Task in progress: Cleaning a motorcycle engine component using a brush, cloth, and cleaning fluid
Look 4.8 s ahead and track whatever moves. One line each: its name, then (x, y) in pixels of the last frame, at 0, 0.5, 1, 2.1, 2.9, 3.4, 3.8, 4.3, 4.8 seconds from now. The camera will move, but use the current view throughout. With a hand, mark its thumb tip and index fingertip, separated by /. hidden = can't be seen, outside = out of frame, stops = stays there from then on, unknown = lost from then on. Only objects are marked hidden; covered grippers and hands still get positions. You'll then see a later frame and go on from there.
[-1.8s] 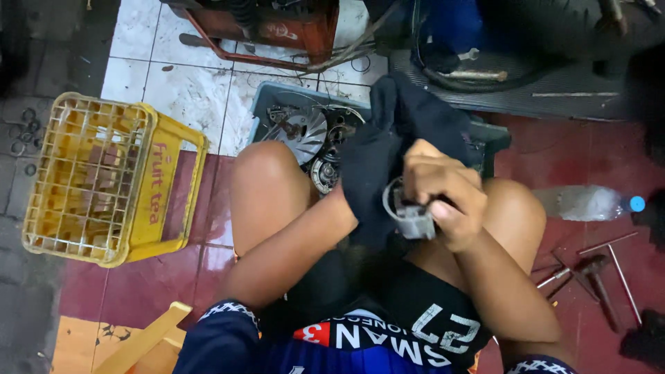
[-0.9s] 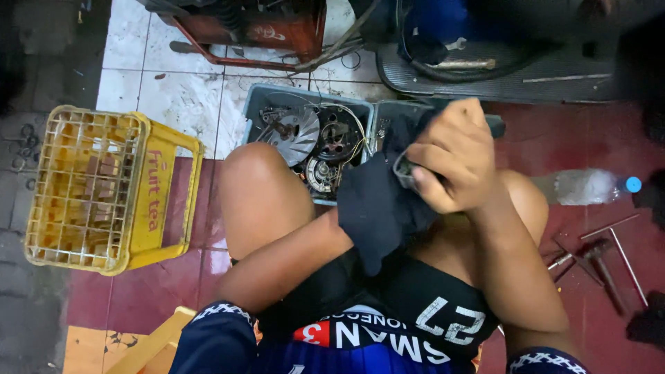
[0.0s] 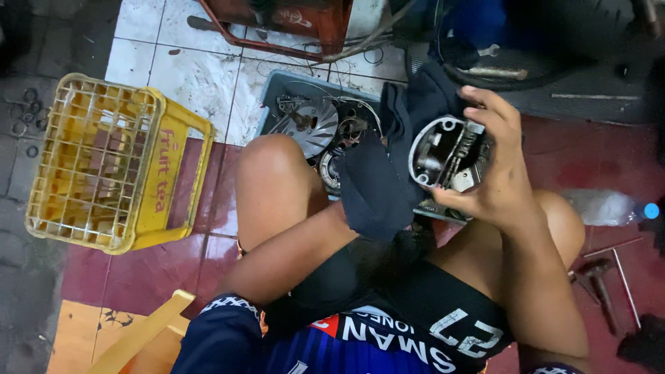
metal carburetor part with spring: (449, 155) (459, 162) (438, 173) (465, 163) (444, 193) (499, 167) (488, 174) (490, 165) (573, 137)
dark cleaning cloth: (390, 156) (401, 174) (393, 185) (403, 183) (395, 213) (395, 170) (431, 154) (443, 165) (415, 186)
left hand: (393, 162)/(390, 155) (412, 156)/(409, 146) (411, 170)/(409, 157) (425, 160)/(423, 140) (429, 192)/(429, 165) (415, 175)/(418, 145) (427, 166)/(431, 136) (419, 181)/(428, 186) (392, 178)/(409, 157)
right hand: (425, 182)/(468, 113) (432, 177)/(467, 126) (423, 183)/(442, 134) (437, 181)/(466, 133) (427, 208)/(439, 161) (466, 203)/(536, 140) (456, 218)/(493, 126) (457, 206)/(503, 121) (506, 168)/(643, 114)

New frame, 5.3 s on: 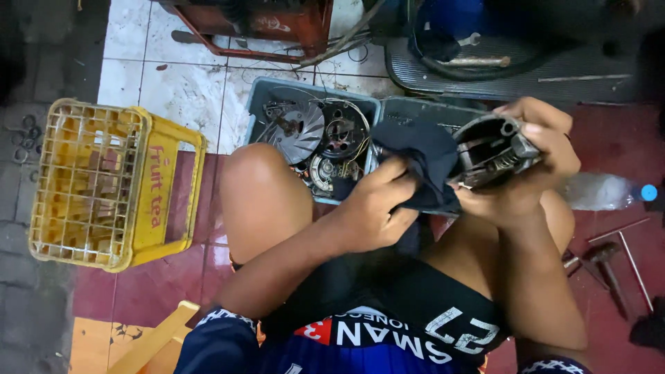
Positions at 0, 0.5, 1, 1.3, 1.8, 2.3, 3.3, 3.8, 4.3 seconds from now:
metal carburetor part with spring: (492, 152) (485, 160) (456, 155) (455, 155) (437, 150) (418, 168) (453, 169) (440, 166) (422, 157)
dark cleaning cloth: (418, 166) (371, 149) (406, 150) (413, 149) (403, 137) (396, 123) (410, 163) (401, 149) (393, 173)
left hand: (413, 198)/(414, 196) (359, 189)/(360, 159) (388, 181)/(397, 178) (402, 164)/(407, 172) (397, 163)/(407, 169) (385, 149)/(393, 151) (413, 172)/(424, 152) (396, 160)/(401, 134) (391, 164)/(397, 125)
right hand: (447, 176)/(530, 135) (479, 214)/(503, 109) (434, 206)/(445, 110) (424, 204)/(451, 109) (406, 188)/(446, 106) (394, 201)/(432, 117) (431, 210)/(452, 122) (420, 207)/(456, 120) (398, 196)/(446, 104)

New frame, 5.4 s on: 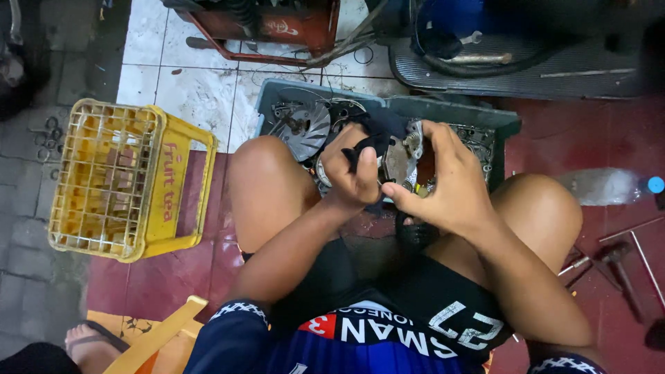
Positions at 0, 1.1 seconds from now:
left hand: (369, 148)/(376, 155) (351, 136)/(364, 141)

